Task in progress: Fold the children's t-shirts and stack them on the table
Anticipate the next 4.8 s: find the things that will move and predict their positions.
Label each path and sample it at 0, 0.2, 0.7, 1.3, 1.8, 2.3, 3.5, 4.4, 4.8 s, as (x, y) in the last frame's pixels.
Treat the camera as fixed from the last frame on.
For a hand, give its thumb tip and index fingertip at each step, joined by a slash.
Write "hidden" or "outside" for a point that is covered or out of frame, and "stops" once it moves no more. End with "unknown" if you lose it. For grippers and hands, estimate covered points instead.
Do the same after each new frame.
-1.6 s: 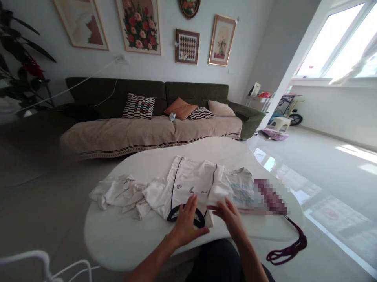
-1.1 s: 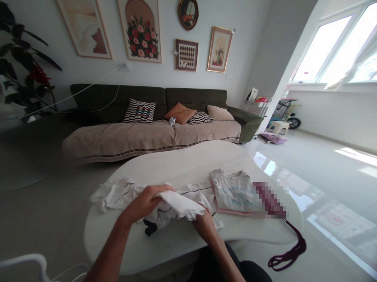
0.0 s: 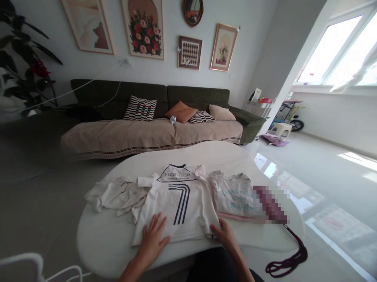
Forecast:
left hand: (173, 232)/(174, 218) (156, 257)/(161, 234) (179, 200)/(177, 189) (180, 201)/(178, 189) (160, 171)/(159, 172) (161, 176)/(161, 175) (177, 183)/(176, 175) stops

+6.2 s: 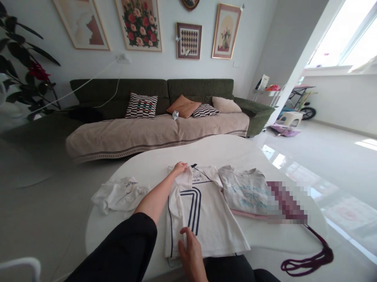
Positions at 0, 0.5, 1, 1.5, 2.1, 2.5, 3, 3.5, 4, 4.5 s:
white number 7 jersey with navy trim: (199, 210) (201, 209) (199, 207) (194, 208) (189, 209) (187, 210) (189, 210) (187, 208) (191, 207) (189, 210)
left hand: (189, 164)/(187, 163) (190, 194)/(188, 183) (189, 192)/(189, 182) (189, 192)/(188, 182) (187, 189)/(187, 185) (185, 179)/(183, 182) (183, 182)/(182, 177) (205, 181)/(203, 172) (211, 183)/(205, 171) (175, 280)/(178, 249)
right hand: (184, 243)/(181, 236) (189, 247)/(185, 240) (218, 179)/(215, 176) unknown

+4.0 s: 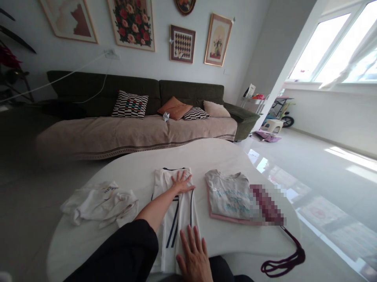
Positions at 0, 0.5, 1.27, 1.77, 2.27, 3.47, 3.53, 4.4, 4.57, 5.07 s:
white number 7 jersey with navy trim: (174, 215) (170, 223) (168, 232) (160, 254) (172, 222) (175, 225) (175, 226) (168, 229) stops
left hand: (196, 188)/(192, 176) outside/(157, 263) outside/(161, 266) outside (158, 201)/(161, 197) (151, 205)/(161, 200) (160, 204)/(166, 196) (185, 205)/(187, 195) (185, 203)/(189, 194) (148, 244)/(145, 234)
right hand: (181, 257)/(181, 233) (182, 268)/(183, 238) (207, 263)/(201, 267) outside/(202, 276) (193, 197)/(189, 196) (184, 245)/(176, 242) (188, 232)/(181, 223) (180, 225)/(183, 210) (185, 224)/(193, 209) (196, 210)/(196, 208)

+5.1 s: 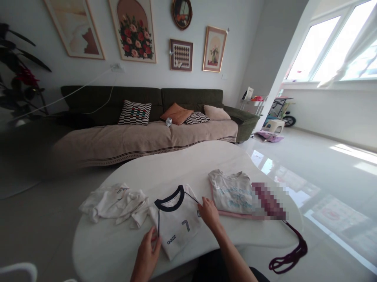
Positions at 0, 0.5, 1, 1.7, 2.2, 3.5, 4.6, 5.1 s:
white number 7 jersey with navy trim: (178, 221) (192, 239) (224, 196) (239, 191) (235, 190) (229, 196) stops
white t-shirt with cartoon print: (115, 204) (115, 204) (115, 204) (115, 204) (115, 204) (158, 224) (175, 163) (175, 217)
left hand: (160, 235)/(156, 228) (169, 228)/(169, 226) (200, 189)/(198, 181) (218, 193)/(216, 181) (207, 210)/(209, 203) (181, 259)/(186, 247) (104, 166)/(111, 159) (125, 265)/(133, 263)
right hand: (201, 205)/(201, 204) (208, 228)/(208, 226) (236, 194)/(235, 191) (258, 195)/(257, 189) (234, 202)/(235, 193) (198, 245)/(193, 239) (225, 177)/(218, 167) (222, 256)/(213, 254)

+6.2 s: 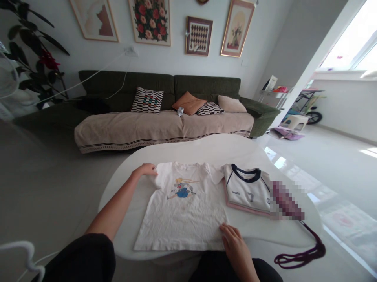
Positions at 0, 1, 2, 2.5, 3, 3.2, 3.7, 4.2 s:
white t-shirt with cartoon print: (184, 204) (179, 205) (194, 227) (193, 211) (194, 201) (177, 194) (181, 151) (184, 199)
left hand: (157, 175)/(155, 172) (223, 246)/(226, 221) (240, 239)/(244, 230) (142, 156)/(141, 144) (78, 131)/(77, 116) (136, 129)/(137, 125) (131, 157)/(134, 150) (139, 236)/(145, 234)
right hand: (227, 239)/(219, 228) (221, 227)/(219, 221) unknown

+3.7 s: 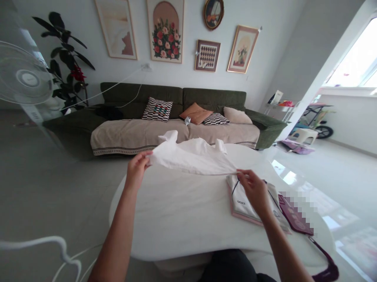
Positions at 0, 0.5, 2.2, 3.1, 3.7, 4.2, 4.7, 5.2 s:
white t-shirt with cartoon print: (191, 157) (191, 204) (195, 207) (204, 209) (202, 208) (199, 210) (197, 204) (201, 209)
left hand: (149, 159)/(151, 154) (147, 236)/(152, 235) (156, 169)/(157, 172) (195, 171)/(196, 171) (179, 174)/(180, 168) (176, 183)/(179, 177) stops
right hand: (240, 176)/(238, 174) (234, 238)/(230, 236) (158, 241)/(153, 238) (188, 239)/(183, 238) (193, 240)/(188, 238) (205, 181)/(205, 178) (201, 173)/(200, 174) (218, 176)/(221, 175)

